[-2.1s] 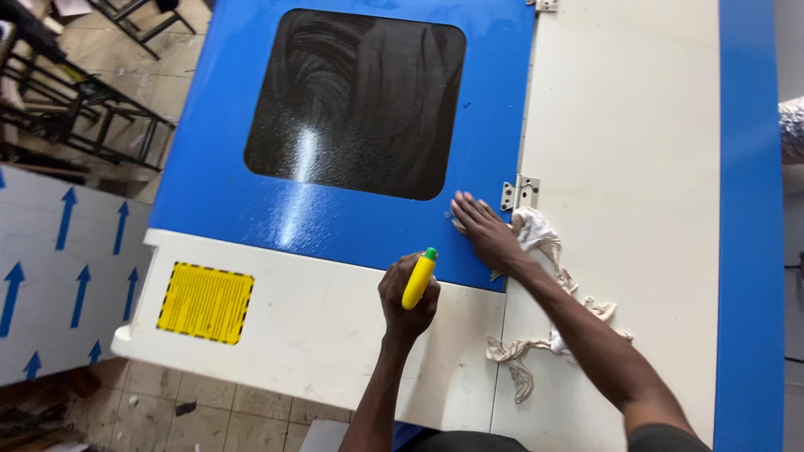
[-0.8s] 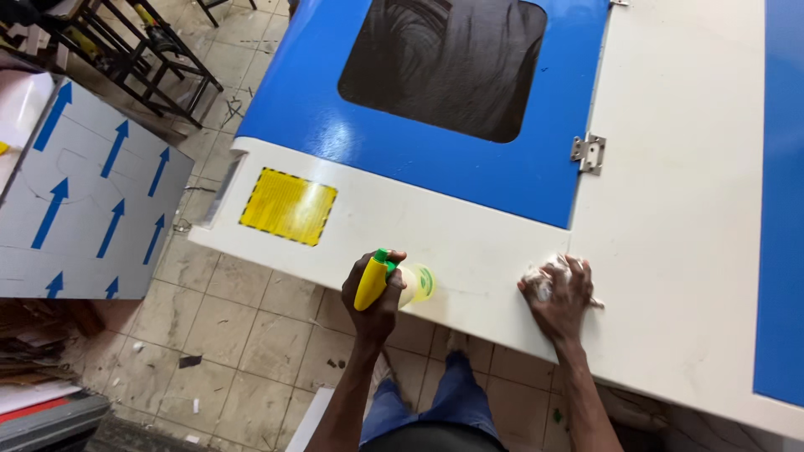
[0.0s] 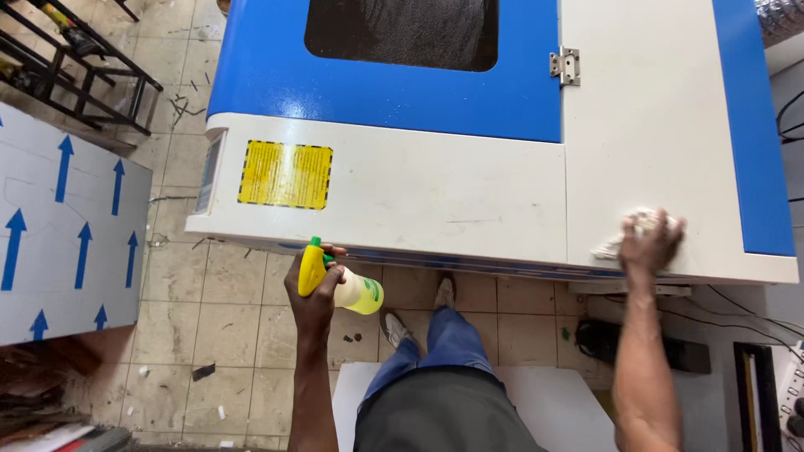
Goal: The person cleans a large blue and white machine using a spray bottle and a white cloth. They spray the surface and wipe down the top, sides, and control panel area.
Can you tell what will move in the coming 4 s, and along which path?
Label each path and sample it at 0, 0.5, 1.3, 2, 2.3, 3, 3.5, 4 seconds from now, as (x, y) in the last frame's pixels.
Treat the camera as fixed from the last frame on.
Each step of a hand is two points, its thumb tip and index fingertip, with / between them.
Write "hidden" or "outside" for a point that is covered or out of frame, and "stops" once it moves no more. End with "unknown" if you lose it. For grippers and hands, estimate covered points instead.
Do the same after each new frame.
yellow spray bottle with green nozzle: (337, 280) (307, 306) (231, 291) (168, 193) (154, 202) (183, 184) (215, 162) (209, 162)
white cleaning cloth: (641, 231) (407, 208) (643, 181) (290, 203) (496, 233) (432, 171) (473, 79) (377, 142)
left hand: (341, 276)/(336, 260) (323, 305)/(321, 288) (231, 276)/(209, 272) (176, 184)/(166, 166) (161, 196)/(150, 181) (189, 168)/(176, 156) (225, 155)/(214, 138) (223, 151)/(211, 136)
right hand: (631, 218)/(665, 207) (380, 220)/(396, 191) (631, 156)/(676, 150) (280, 214)/(267, 192) (486, 222)/(509, 202) (431, 168)/(439, 147) (444, 68)/(467, 53) (370, 168)/(350, 144)

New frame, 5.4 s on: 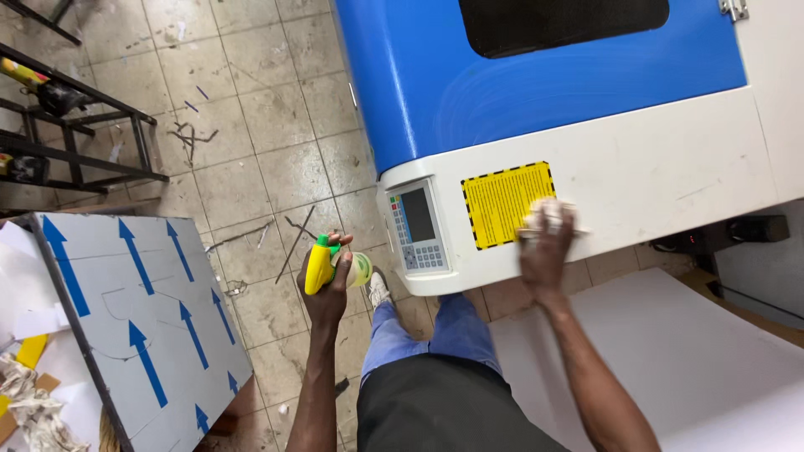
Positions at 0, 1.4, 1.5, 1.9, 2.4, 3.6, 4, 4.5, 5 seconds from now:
yellow spray bottle with green nozzle: (335, 267) (328, 267) (330, 260) (347, 259) (356, 323) (305, 322) (278, 287) (261, 272) (276, 229)
white cleaning cloth: (548, 218) (451, 253) (448, 246) (438, 212) (428, 197) (431, 250) (418, 207) (418, 202) (477, 197)
left hand: (350, 257)/(341, 241) (347, 260)/(338, 244) (354, 256)/(344, 237) (367, 258)/(362, 235) (377, 321)/(380, 303) (329, 320)/(325, 300) (298, 288)/(296, 267) (280, 273)/(278, 253) (297, 229)/(295, 208)
right hand: (518, 230)/(538, 209) (442, 271)/(456, 249) (441, 256)/(448, 238) (432, 218)/(433, 195) (436, 187)/(427, 178) (443, 258)/(428, 241) (432, 195)/(418, 182) (405, 193)/(410, 175) (500, 186)/(497, 168)

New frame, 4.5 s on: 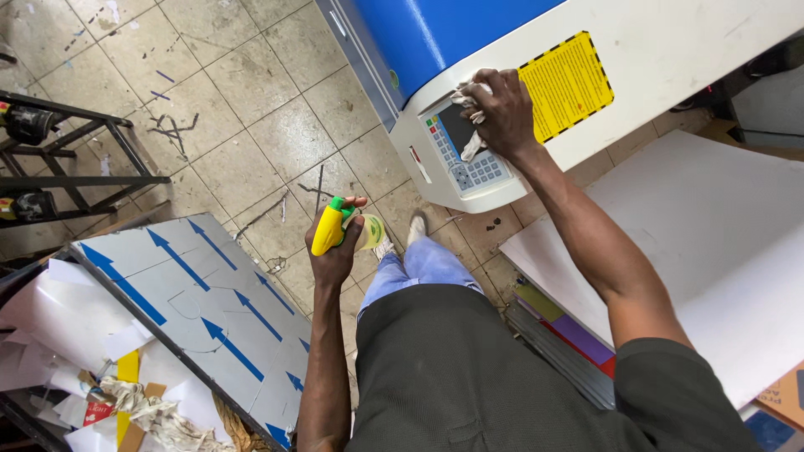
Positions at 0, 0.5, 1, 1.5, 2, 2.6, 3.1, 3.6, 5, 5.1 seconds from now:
yellow spray bottle with green nozzle: (344, 229) (348, 180) (292, 112) (228, 78) (239, 73) (236, 57) (254, 56) (291, 29) outside outside
white cleaning cloth: (472, 113) (540, 87) (440, 117) (399, 112) (405, 116) (408, 112) (423, 103) (433, 26) (538, 124) (523, 129)
left hand: (363, 224)/(354, 205) (368, 175)/(359, 153) (311, 117)/(311, 100) (246, 93)/(255, 80) (259, 86)/(266, 69) (250, 60)/(260, 45) (273, 70)/(284, 53) (318, 50)/(326, 29) outside outside
right hand: (454, 108)/(459, 85) (567, 65)/(553, 48) (438, 106)/(461, 100) (401, 108)/(420, 100) (408, 113)/(427, 97) (410, 110)/(432, 94) (426, 96)/(445, 84) (416, 15)/outside (530, 117)/(550, 104) (518, 124)/(537, 108)

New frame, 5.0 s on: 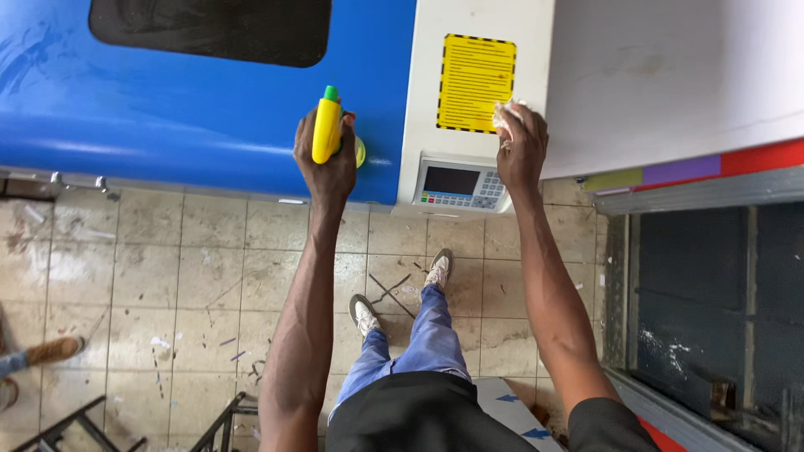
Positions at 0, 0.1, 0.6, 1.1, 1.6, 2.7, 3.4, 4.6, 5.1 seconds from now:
yellow spray bottle with green nozzle: (337, 134) (334, 132) (335, 134) (327, 138) (334, 132) (336, 133) (338, 135) (261, 279) (229, 270)
white cleaning cloth: (505, 121) (502, 136) (478, 185) (502, 208) (498, 212) (506, 188) (493, 226) (478, 143) (358, 163)
left hand: (346, 119)/(340, 105) (344, 113)/(337, 97) (341, 114)/(328, 99) (332, 120)/(325, 108) (343, 113)/(339, 99) (344, 109)/(335, 93) (348, 112)/(335, 97) (281, 262)/(268, 252) (246, 256)/(237, 244)
right hand: (494, 122)/(497, 102) (493, 136)/(495, 116) (486, 179)/(472, 164) (499, 208)/(506, 192) (499, 208)/(507, 201) (518, 186)/(522, 181) (511, 208)/(516, 205) (462, 118)/(471, 99) (342, 150)/(339, 121)

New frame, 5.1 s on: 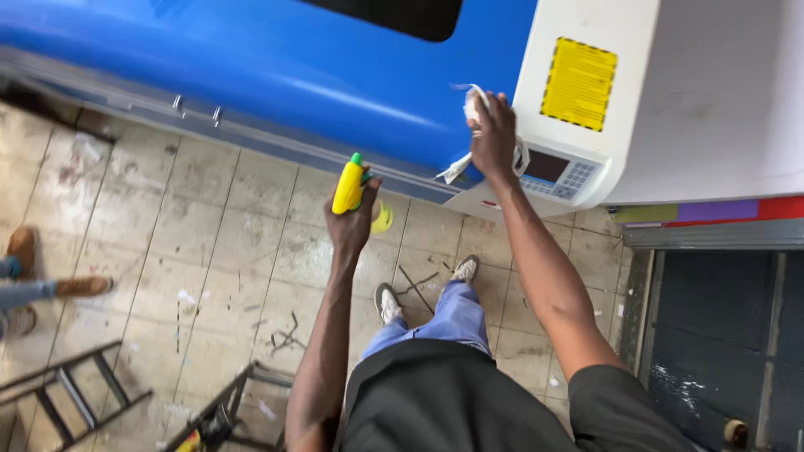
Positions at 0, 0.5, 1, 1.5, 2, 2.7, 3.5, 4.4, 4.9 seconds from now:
yellow spray bottle with green nozzle: (359, 197) (297, 165) (203, 48) outside outside outside outside outside outside
white cleaning cloth: (476, 126) (371, 114) (390, 30) outside outside outside outside outside outside
left hand: (378, 186)/(369, 175) (308, 154)/(301, 144) (211, 32)/(202, 21) outside outside outside outside outside outside
right hand: (463, 113)/(471, 85) (354, 120)/(347, 91) (399, 39)/(405, 16) outside outside outside outside outside outside

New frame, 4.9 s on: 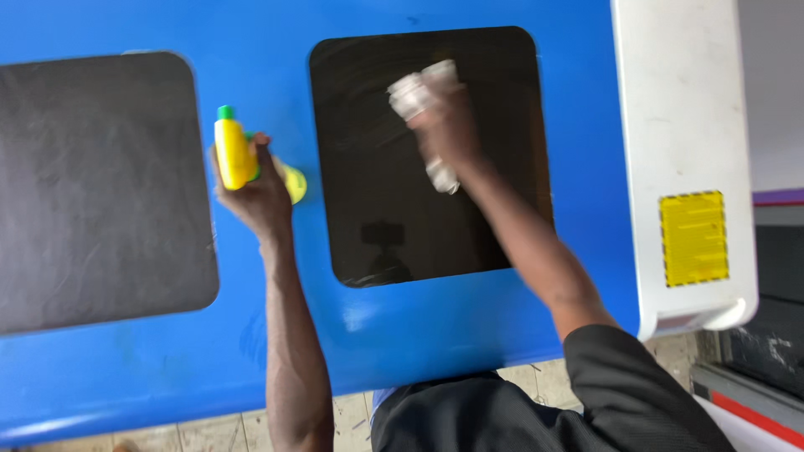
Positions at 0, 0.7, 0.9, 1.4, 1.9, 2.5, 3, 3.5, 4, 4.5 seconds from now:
yellow spray bottle with green nozzle: (255, 164) (257, 163) (256, 163) (260, 159) (263, 164) (258, 143) (255, 112) (255, 115) (257, 113) (243, 40)
white cleaning cloth: (422, 103) (394, 127) (323, 224) (627, 149) outside outside (526, 54) (482, 56) (391, 109) (618, 33)
left hand: (254, 140)/(254, 144) (252, 139)/(244, 137) (252, 137)/(242, 135) (262, 139)/(247, 134) (266, 141)/(247, 138) (258, 119)/(240, 117) (248, 89)/(247, 88) (248, 91)/(245, 89) (250, 83)/(231, 76) (240, 7)/outside
right hand: (393, 113)/(419, 66) (368, 162)/(379, 114) (314, 253)/(302, 228) (615, 140)/(642, 122) outside outside (549, 26)/(541, 8) (457, 59)/(479, 6) (375, 141)/(366, 116) (590, 28)/(619, 5)

